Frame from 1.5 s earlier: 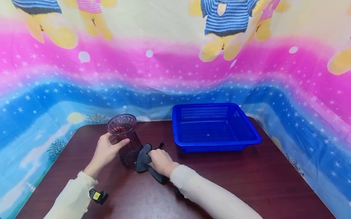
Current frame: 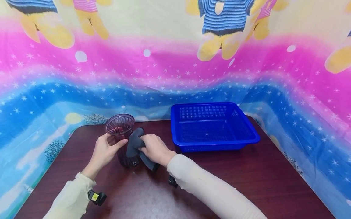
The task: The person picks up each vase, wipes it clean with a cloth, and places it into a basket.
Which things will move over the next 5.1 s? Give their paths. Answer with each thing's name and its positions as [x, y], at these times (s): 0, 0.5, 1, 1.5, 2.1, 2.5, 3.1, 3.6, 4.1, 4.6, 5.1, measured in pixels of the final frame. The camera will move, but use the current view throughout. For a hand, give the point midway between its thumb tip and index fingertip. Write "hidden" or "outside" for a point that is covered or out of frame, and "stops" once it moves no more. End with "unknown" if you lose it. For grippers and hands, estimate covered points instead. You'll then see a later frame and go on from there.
dark gray cloth: [138, 147] [137, 143] [139, 149] [142, 156] [144, 159] [145, 159] [145, 159] [142, 155] [138, 148] stops
right hand: [140, 147] [138, 144] [142, 151] [146, 159] [147, 163] [148, 163] [147, 161] [145, 157] [141, 149] [138, 144] [140, 147]

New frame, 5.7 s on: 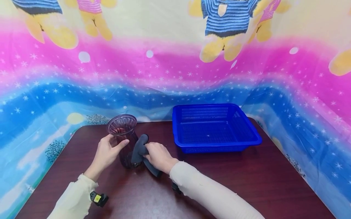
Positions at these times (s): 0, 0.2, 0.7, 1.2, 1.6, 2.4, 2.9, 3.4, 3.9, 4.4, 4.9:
dark gray cloth: [143, 153] [144, 156] [146, 159] [146, 159] [146, 158] [141, 150] [138, 144] [139, 145] [142, 151] [145, 156] [147, 159]
right hand: [145, 155] [147, 158] [149, 162] [149, 162] [149, 160] [144, 150] [141, 144] [141, 146] [145, 152] [147, 158] [149, 162]

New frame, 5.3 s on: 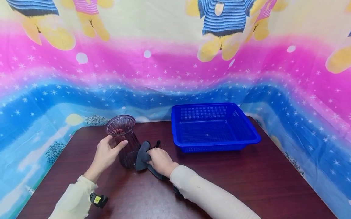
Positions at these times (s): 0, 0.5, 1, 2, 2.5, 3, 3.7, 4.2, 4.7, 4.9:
dark gray cloth: [146, 159] [146, 159] [143, 155] [138, 145] [137, 144] [138, 146] [142, 152] [145, 156] [147, 158] [147, 158]
right hand: [148, 162] [148, 160] [146, 156] [140, 145] [140, 145] [141, 148] [145, 153] [147, 158] stops

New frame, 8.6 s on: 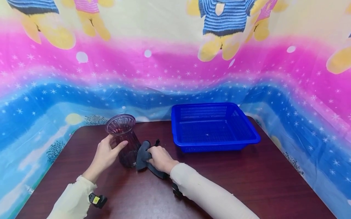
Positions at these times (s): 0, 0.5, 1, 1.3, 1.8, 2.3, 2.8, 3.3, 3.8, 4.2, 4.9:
dark gray cloth: [146, 158] [142, 152] [137, 143] [137, 143] [139, 148] [143, 155] [144, 159] [146, 160] [146, 160] [144, 158] [139, 147]
right hand: [147, 160] [144, 152] [139, 144] [139, 144] [142, 150] [145, 158] [147, 162] [149, 163] [148, 163] [146, 160] [141, 148]

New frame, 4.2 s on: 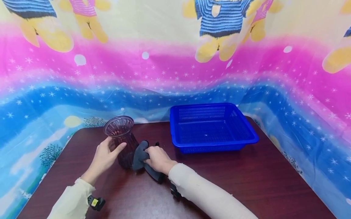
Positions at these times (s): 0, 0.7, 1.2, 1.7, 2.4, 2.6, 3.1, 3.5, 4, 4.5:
dark gray cloth: [143, 159] [137, 149] [135, 145] [139, 152] [143, 158] [144, 160] [144, 160] [141, 158] [139, 152] [136, 148]
right hand: [145, 161] [139, 149] [138, 147] [141, 153] [146, 161] [147, 163] [146, 163] [144, 159] [141, 153] [139, 148]

